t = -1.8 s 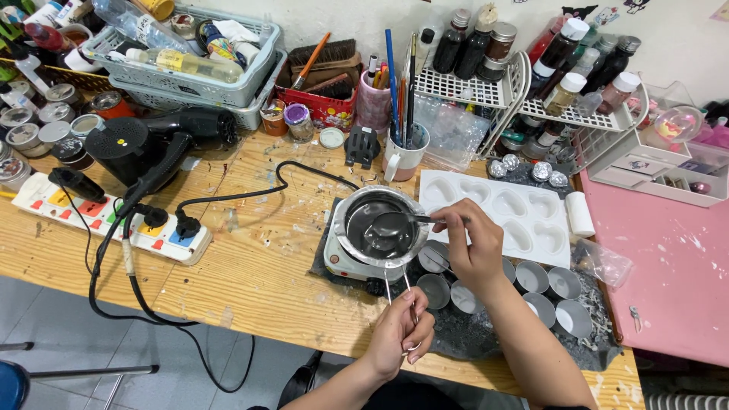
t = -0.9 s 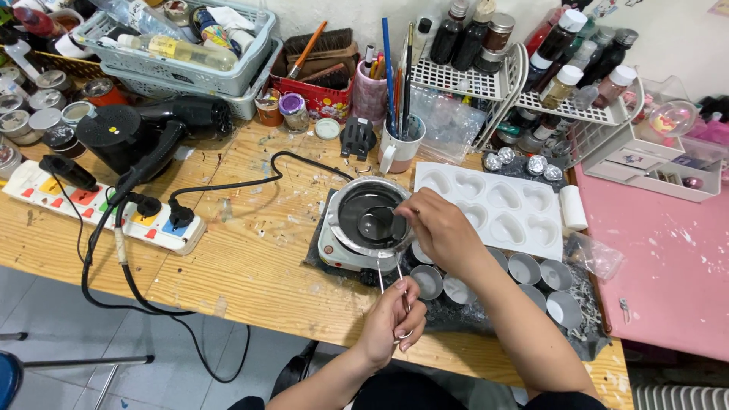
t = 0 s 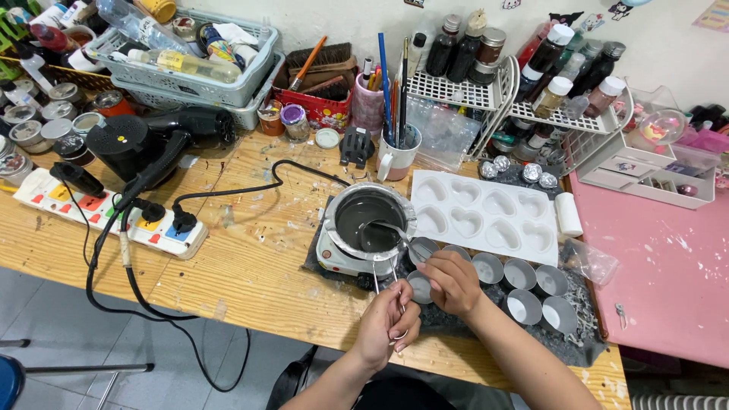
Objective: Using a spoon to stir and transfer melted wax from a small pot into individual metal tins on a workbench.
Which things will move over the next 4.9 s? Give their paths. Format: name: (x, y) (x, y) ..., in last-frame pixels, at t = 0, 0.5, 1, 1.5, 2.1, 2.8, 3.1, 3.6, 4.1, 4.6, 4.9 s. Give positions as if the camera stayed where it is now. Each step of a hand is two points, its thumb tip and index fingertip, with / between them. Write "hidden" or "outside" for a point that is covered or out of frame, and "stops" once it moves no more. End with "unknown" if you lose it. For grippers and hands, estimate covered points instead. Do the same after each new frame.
metal spoon: (396, 231) (387, 231) (383, 217) (397, 238) (413, 236) (415, 242) (418, 243) (411, 216) (409, 200) stops
metal tweezers: (428, 254) (428, 254) (428, 254) (428, 254) (428, 254) (428, 254) (428, 254) (428, 254) (428, 254) (463, 247) (447, 232)
right hand: (429, 272)/(425, 262) (407, 251)/(404, 244) (399, 212)/(396, 212) (419, 280)/(414, 270) (445, 286)/(438, 272) (456, 302)/(447, 278) (479, 288)/(464, 271) (432, 224)/(428, 219) (451, 233)/(456, 226) (460, 253)/(465, 246) (451, 240)/(449, 228)

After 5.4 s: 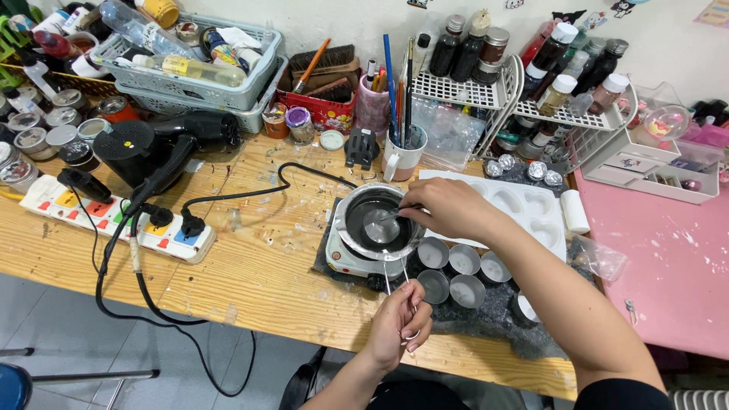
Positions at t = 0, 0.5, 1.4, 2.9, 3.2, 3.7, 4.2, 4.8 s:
metal tweezers: (401, 212) (407, 214) (438, 239) (520, 250) (562, 288) (559, 298) (547, 301) (603, 276)
small round metal tin: (380, 225) (381, 218) (402, 231) (462, 238) (500, 275) (503, 296) stops
right hand: (404, 216)/(406, 210) (421, 231)/(418, 217) (452, 254)/(448, 238) (520, 253)/(514, 248) (560, 292)/(555, 287) (562, 307)/(561, 300) (530, 305)/(528, 297) (598, 265)/(604, 270)

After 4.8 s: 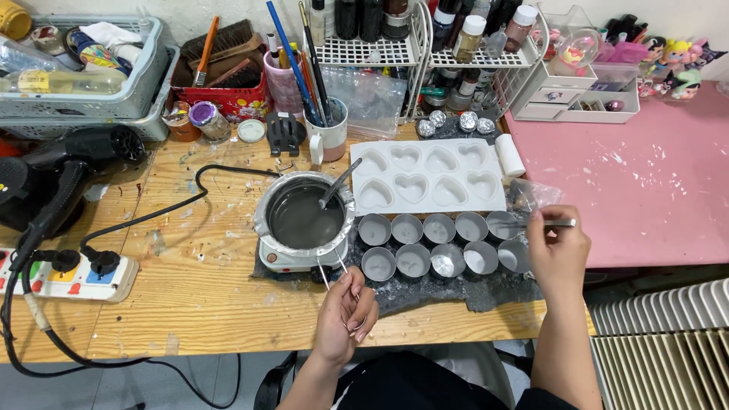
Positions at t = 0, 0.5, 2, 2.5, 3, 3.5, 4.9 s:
metal tweezers: (538, 224) (526, 228) (303, 218) (342, 212) (390, 257) (368, 271) (368, 271)
small round metal tin: (439, 228) (439, 228) (318, 218) (314, 226) stops
right hand: (535, 212)/(541, 215) (523, 218)/(532, 216) (354, 194)/(359, 185) (408, 202)/(411, 193) (411, 254)/(416, 244) (373, 194)/(369, 176) (356, 182)/(347, 184)

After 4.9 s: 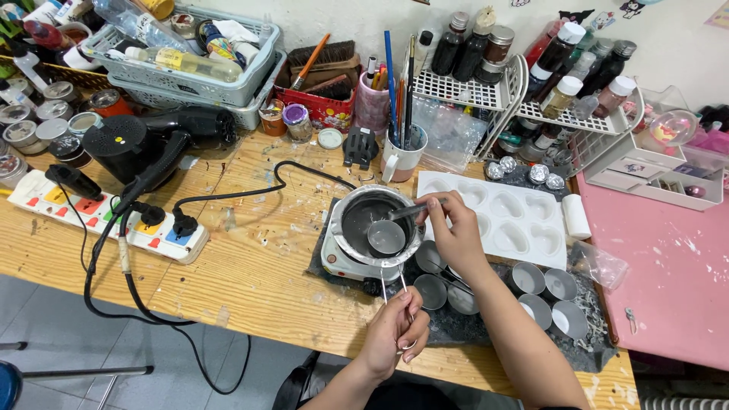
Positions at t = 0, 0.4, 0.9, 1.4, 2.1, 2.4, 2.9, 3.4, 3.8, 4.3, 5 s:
metal spoon: (410, 211) (409, 202) (410, 221) (392, 222) (394, 225) (389, 234) (393, 225) (402, 228) (387, 227) (399, 226) (400, 214)
small round metal tin: (385, 237) (385, 237) (387, 231) (372, 223) (376, 225) (366, 239) (376, 221) (389, 236) (370, 224) (381, 232) (375, 224)
right hand: (428, 204)/(417, 204) (459, 187)/(442, 190) (446, 218)/(437, 217) (417, 235)/(409, 227) (419, 241)/(409, 230) (420, 244)/(411, 237) (417, 240)/(411, 226) (425, 245)/(423, 239) (414, 242)/(406, 231) (423, 235)/(418, 229) (423, 224)/(418, 219)

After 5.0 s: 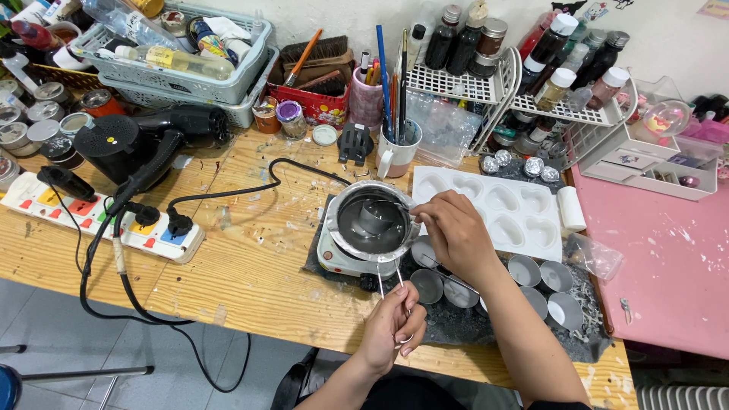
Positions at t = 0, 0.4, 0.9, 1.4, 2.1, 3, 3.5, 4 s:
metal spoon: (396, 208) (408, 216) (392, 214) (415, 204) (415, 207) (405, 212) (417, 209) (406, 215)
small round metal tin: (371, 219) (364, 230) (373, 235) (364, 237) stops
right hand: (420, 218)/(415, 213) (430, 206)/(422, 209) (413, 227)/(404, 216) (457, 184)/(443, 190) (462, 195)/(447, 202) (434, 200)/(421, 208) (464, 194)/(448, 201) (440, 209)/(429, 215)

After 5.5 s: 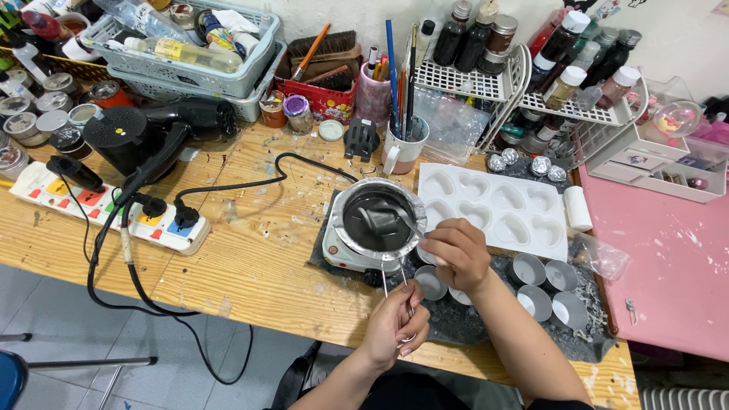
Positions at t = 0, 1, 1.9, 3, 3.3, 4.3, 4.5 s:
metal spoon: (408, 222) (398, 219) (404, 228) (395, 202) (407, 204) (417, 211) (419, 201)
small round metal tin: (379, 220) (367, 232) (390, 231) (385, 213) (388, 221) (375, 224) (375, 224)
left hand: (403, 283)/(412, 303) (391, 283)/(398, 305) (393, 283)/(399, 305) (370, 270)/(391, 301) (370, 272)/(387, 302) (372, 276)/(392, 305) (368, 276)/(398, 305)
right hand: (434, 249)/(430, 239) (414, 205)/(410, 210) (422, 227)/(421, 227) (428, 220)/(408, 209) (435, 222)/(422, 211) (437, 199)/(434, 201) (430, 189)/(437, 189)

